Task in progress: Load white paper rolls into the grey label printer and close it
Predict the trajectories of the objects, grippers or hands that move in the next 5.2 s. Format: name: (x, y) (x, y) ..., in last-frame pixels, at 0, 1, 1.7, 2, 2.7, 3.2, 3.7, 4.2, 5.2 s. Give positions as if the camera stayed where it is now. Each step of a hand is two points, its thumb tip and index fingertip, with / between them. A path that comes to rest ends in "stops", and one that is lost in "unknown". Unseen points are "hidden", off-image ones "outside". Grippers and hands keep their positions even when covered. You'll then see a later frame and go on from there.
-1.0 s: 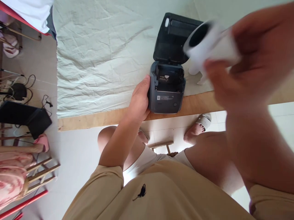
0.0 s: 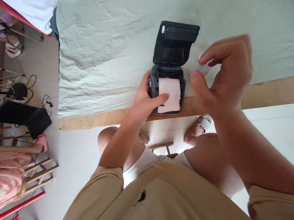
left hand: (174, 90)/(160, 72) (167, 72)/(163, 81) (170, 78)/(166, 84) (159, 79)/(165, 79) (157, 75)/(165, 83) (164, 78)/(167, 83) (154, 71)/(165, 67) (150, 76)/(161, 81) (153, 72)/(163, 84)
right hand: (190, 75)/(191, 70) (171, 89)/(193, 92) (169, 92)/(190, 92) (174, 88)/(189, 94) (175, 88)/(190, 93) (169, 88)/(190, 93) (177, 92)/(190, 95) (176, 99)/(194, 91) (177, 93)/(180, 81)

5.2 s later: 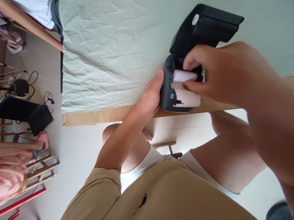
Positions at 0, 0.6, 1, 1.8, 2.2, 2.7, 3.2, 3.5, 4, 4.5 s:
white paper roll with wide black core: (185, 77) (280, 38) (262, 41) stops
white paper roll with narrow core: (216, 56) (216, 56) (216, 56) (216, 63) (216, 66) (217, 67) (197, 67) (189, 70) (183, 77) (185, 79)
left hand: (165, 64)/(175, 77) (162, 67)/(173, 72) (158, 67)/(173, 75) (159, 69)/(171, 76) (157, 67)/(174, 76) (159, 66)/(171, 76) (161, 66)/(175, 75) (165, 66)/(175, 77) (167, 63)/(177, 77) (185, 80)/(173, 72)
right hand: (188, 89)/(194, 74) (241, 54)/(265, 31) (225, 68)/(253, 35) (206, 77)/(209, 55) (208, 80)/(208, 57) (205, 77)/(209, 55) (195, 80)/(191, 65) (188, 77)/(181, 74) (175, 100)/(178, 98) (204, 70)/(228, 17)

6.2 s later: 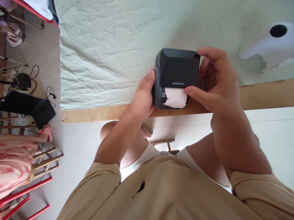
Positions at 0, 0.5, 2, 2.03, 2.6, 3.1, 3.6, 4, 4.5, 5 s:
white paper roll with wide black core: (266, 43) (266, 43) (266, 43) (266, 43) (254, 50) hidden (172, 76) (175, 77) hidden hidden
white paper roll with narrow core: hidden (180, 78) (212, 58) stops
left hand: (152, 66)/(167, 76) (158, 63)/(170, 82) (159, 66)/(169, 79) (158, 66)/(168, 79) (156, 66)/(167, 77) (157, 66)/(167, 78) (159, 64)/(171, 78) (179, 87)/(169, 74) (183, 87)/(169, 72) (180, 69)/(172, 74)

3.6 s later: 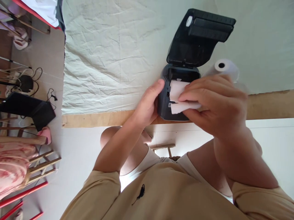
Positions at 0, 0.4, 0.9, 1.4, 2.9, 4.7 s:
left hand: (164, 73)/(175, 87) (184, 96)/(173, 82) (188, 96)/(173, 80) (186, 79)/(177, 82) (172, 74)/(175, 79) (160, 72)/(166, 89)
right hand: (187, 96)/(181, 103) (203, 90)/(211, 81) (199, 93)/(211, 87) (184, 94)/(204, 96) (189, 93)/(201, 97) unknown

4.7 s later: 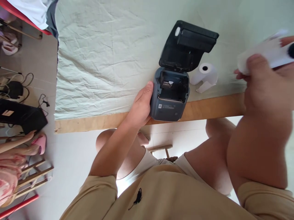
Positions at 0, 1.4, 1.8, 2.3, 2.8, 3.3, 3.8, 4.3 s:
white paper roll with narrow core: (200, 73) (218, 67) (176, 83) (172, 91) hidden hidden hidden (172, 90)
left hand: (151, 76)/(158, 91) (147, 76)/(160, 86) (167, 82)/(168, 87) (173, 97)/(164, 86) (171, 103)/(165, 86) (168, 84)/(167, 83) (145, 75)/(160, 88) (150, 74)/(163, 91)

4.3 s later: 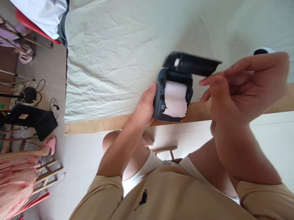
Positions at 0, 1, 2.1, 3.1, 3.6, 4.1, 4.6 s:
white paper roll with wide black core: (262, 53) (262, 53) (262, 53) (291, 47) (177, 88) (174, 95) hidden
white paper roll with narrow core: (175, 90) (240, 59) (201, 76) stops
left hand: (153, 76)/(166, 92) (155, 78)/(164, 86) (154, 80)/(166, 84) (168, 88)/(170, 87) (171, 91)/(171, 88) (177, 94)/(170, 90) (184, 100)/(169, 90)
right hand: (206, 77)/(211, 81) (229, 60)/(217, 56) (241, 58)/(269, 34) (255, 65)/(287, 29) (187, 85)/(178, 89) (175, 111)/(183, 107) unknown

